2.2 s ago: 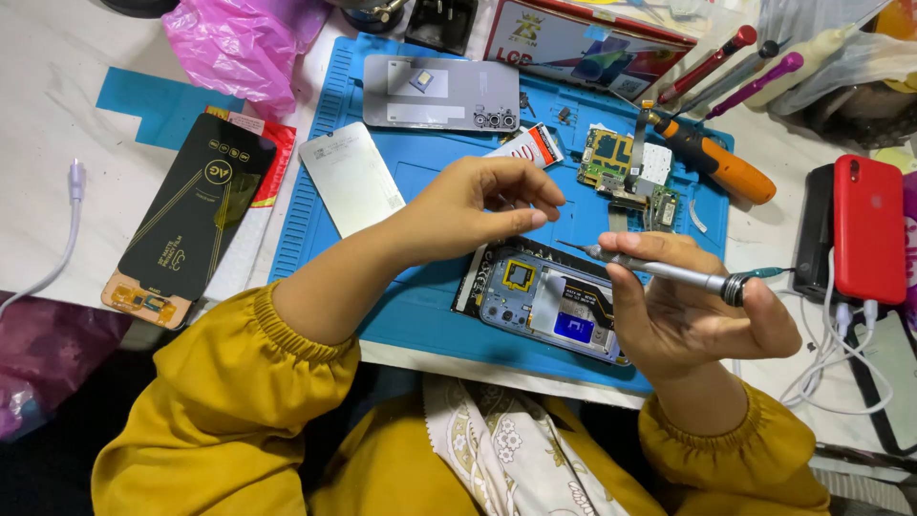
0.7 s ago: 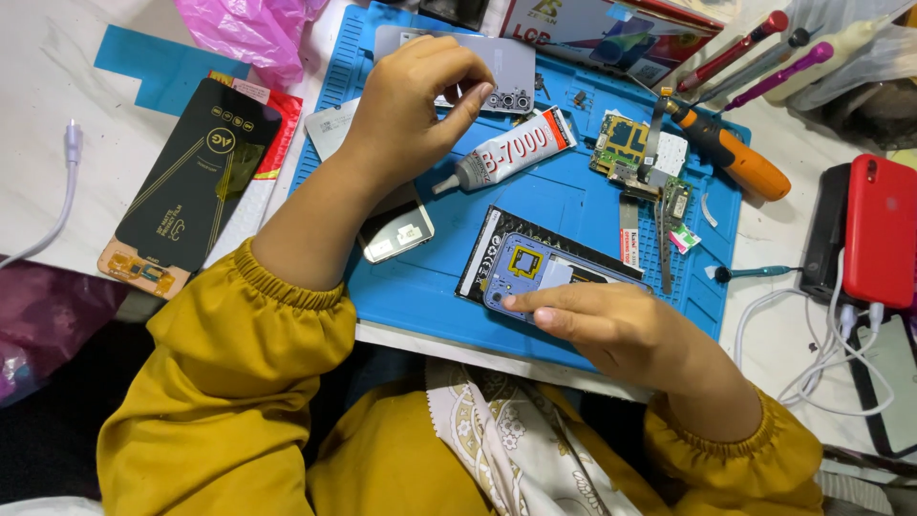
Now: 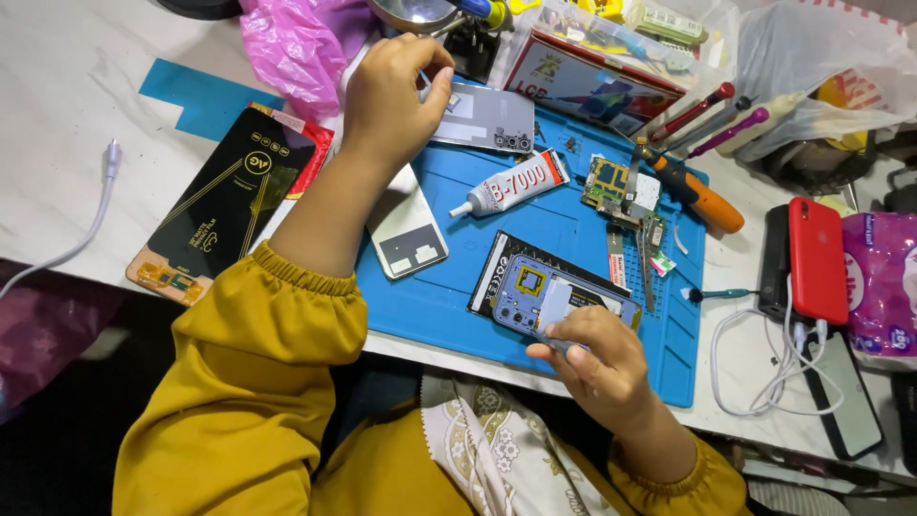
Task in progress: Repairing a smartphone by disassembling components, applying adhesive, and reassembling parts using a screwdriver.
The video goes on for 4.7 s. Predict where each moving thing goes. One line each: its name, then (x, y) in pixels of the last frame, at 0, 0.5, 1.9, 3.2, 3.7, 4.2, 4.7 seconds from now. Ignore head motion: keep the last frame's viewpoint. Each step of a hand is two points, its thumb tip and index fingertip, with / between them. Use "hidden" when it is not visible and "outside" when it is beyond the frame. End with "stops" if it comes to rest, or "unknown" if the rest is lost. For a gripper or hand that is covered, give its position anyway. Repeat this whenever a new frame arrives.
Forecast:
silver precision screwdriver: (562, 345) (563, 333) (562, 360) (548, 367) (659, 361) (682, 359) (649, 368)
opened blue smartphone body: (563, 305) (563, 305) (563, 305) (563, 305) (563, 305) (563, 305) (528, 308)
left hand: (446, 73)/(445, 77) (409, 78)/(419, 57) (415, 83)/(415, 80) (393, 94)/(406, 92) (387, 77)/(399, 76) (411, 95)/(418, 95) (417, 84)/(420, 78)
right hand: (536, 349)/(574, 353) (545, 343)/(597, 331) (562, 364)/(581, 368) (542, 362)/(540, 379) (615, 349)/(712, 378) (654, 361)/(728, 334) (620, 377)/(693, 340)

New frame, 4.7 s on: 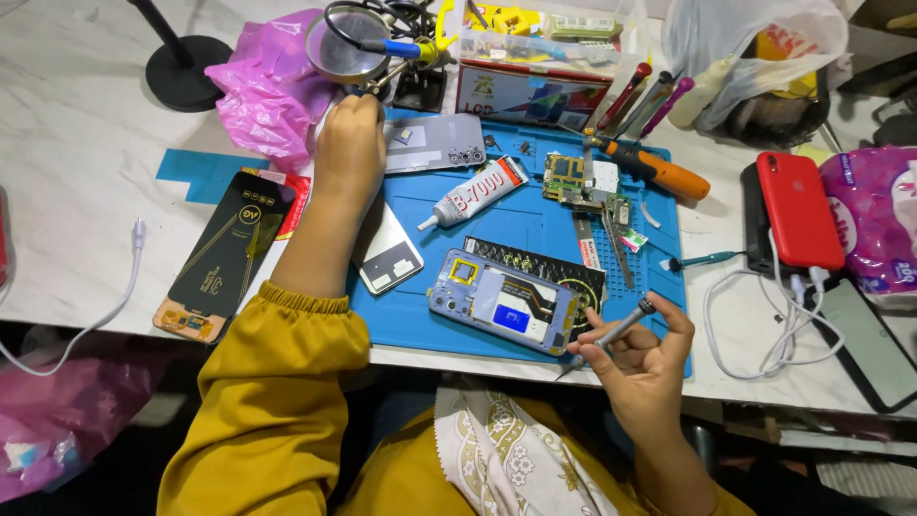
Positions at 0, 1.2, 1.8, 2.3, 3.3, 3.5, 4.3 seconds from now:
silver precision screwdriver: (610, 334) (605, 318) (635, 324) (627, 318) (626, 327) (631, 330) (638, 320)
opened blue smartphone body: (504, 302) (511, 285) stops
left hand: (371, 124)/(373, 119) (524, 352)/(532, 354) (559, 338)/(562, 339) (564, 321)/(569, 319) (537, 304)/(535, 301) (541, 304)/(534, 300) (549, 311)/(549, 274)
right hand: (586, 347)/(646, 300) (603, 304)/(619, 261) (619, 329)/(669, 305) (616, 321)/(662, 297) (604, 336)/(680, 346) (605, 342)/(680, 351) (619, 329)/(698, 341)

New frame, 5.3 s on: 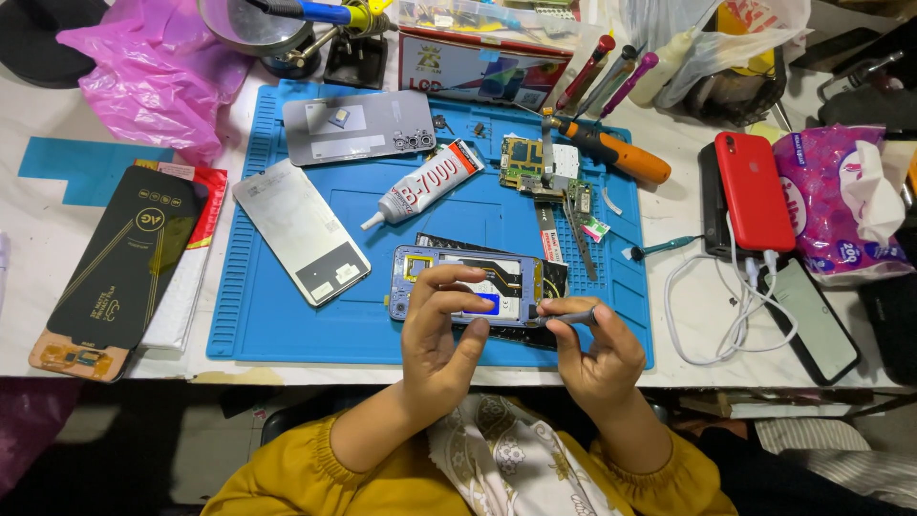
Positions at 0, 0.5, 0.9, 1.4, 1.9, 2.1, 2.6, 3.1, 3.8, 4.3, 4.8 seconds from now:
silver precision screwdriver: (569, 318) (541, 328) (547, 334) (549, 341) (548, 345) (536, 341) (542, 337) (553, 323) (618, 331) (639, 348) (642, 331)
left hand: (479, 318)/(488, 308) (483, 331)/(495, 326) (326, 216)/(354, 199) (314, 107)/(317, 102) (321, 93)/(322, 96) (317, 95)/(319, 96) (315, 95)/(334, 76) (514, 229)/(512, 230) (541, 263)/(522, 259) (553, 274)/(543, 298) (555, 276)/(547, 298)
right hand: (556, 327)/(599, 307) (524, 335)/(573, 328) (537, 341)/(570, 338) (528, 345)/(573, 344) (521, 350)/(568, 351) (540, 353)/(547, 340) (539, 345)/(558, 340) (532, 331)/(572, 312) (575, 331)/(674, 337) (585, 337)/(732, 406) (589, 323)/(733, 370)

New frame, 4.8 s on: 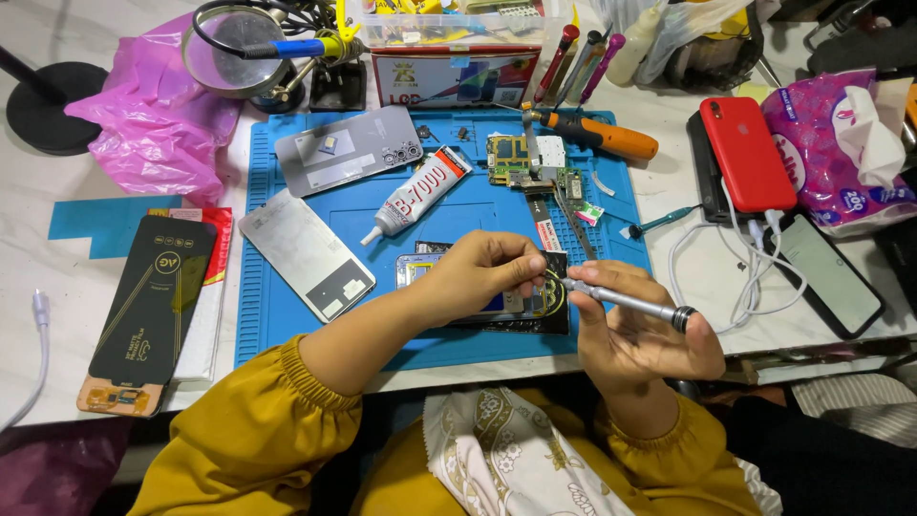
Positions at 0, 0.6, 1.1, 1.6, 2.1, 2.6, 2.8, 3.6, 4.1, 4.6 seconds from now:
silver precision screwdriver: (625, 300) (643, 266) (543, 278) (490, 317) (497, 290) (535, 261) (614, 219) (626, 211) (617, 210) (609, 214)
left hand: (547, 261)/(543, 283) (506, 227)/(506, 219) (447, 199)/(441, 188) (319, 112)/(315, 110) (366, 181)/(338, 127) (356, 189)/(351, 119) (354, 178)/(328, 144) (338, 168)/(317, 147) (338, 194)/(318, 133) (330, 200)/(312, 124)
right hand: (577, 300)/(711, 324) (597, 270)/(707, 270) (572, 271)/(519, 287) (484, 324)/(504, 324) (485, 319)/(488, 311) (518, 293)/(517, 287) (585, 250)/(589, 251) (597, 242)/(602, 243) (592, 243)/(594, 244) (588, 245)/(588, 243)

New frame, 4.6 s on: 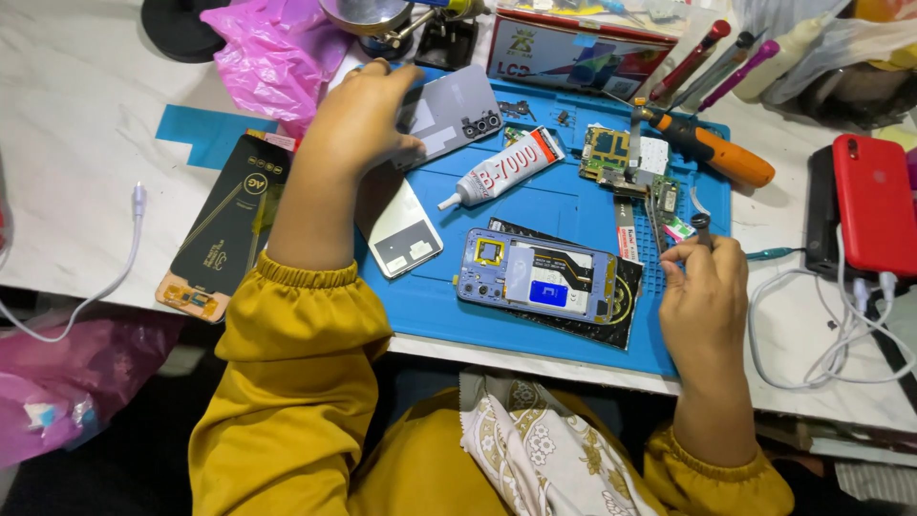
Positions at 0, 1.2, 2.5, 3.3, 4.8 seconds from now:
silver precision screwdriver: (704, 235) (694, 236) (686, 238) (679, 240) (687, 234)
grey phone back cover: (441, 116) (429, 132) (369, 146) (263, 190) (293, 181)
left hand: (417, 157)/(419, 76) (410, 138)/(416, 96) (345, 93)/(380, 96) (368, 125)/(393, 129) (373, 170)/(350, 142)

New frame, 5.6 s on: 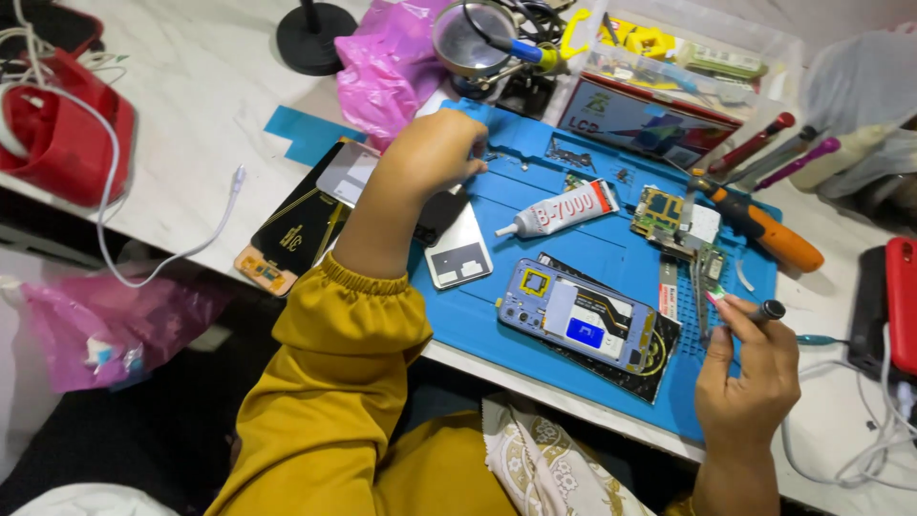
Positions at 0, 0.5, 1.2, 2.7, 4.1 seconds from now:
silver precision screwdriver: (755, 315) (761, 318) (718, 191) (716, 355) (716, 355)
B-7000 glue tube: (562, 209) (562, 209) (559, 226) (546, 233) (546, 233)
green circuit board: (669, 218) (669, 218) (674, 215) (675, 292) (665, 300)
left hand: (480, 170)/(476, 157) (556, 199)/(550, 186) (549, 221)/(565, 185) (507, 164)/(515, 141) (516, 125)/(510, 112)
right hand: (728, 323)/(724, 303) (710, 323)/(722, 308) (688, 231)/(705, 212) (721, 321)/(721, 284) (698, 333)/(689, 273)

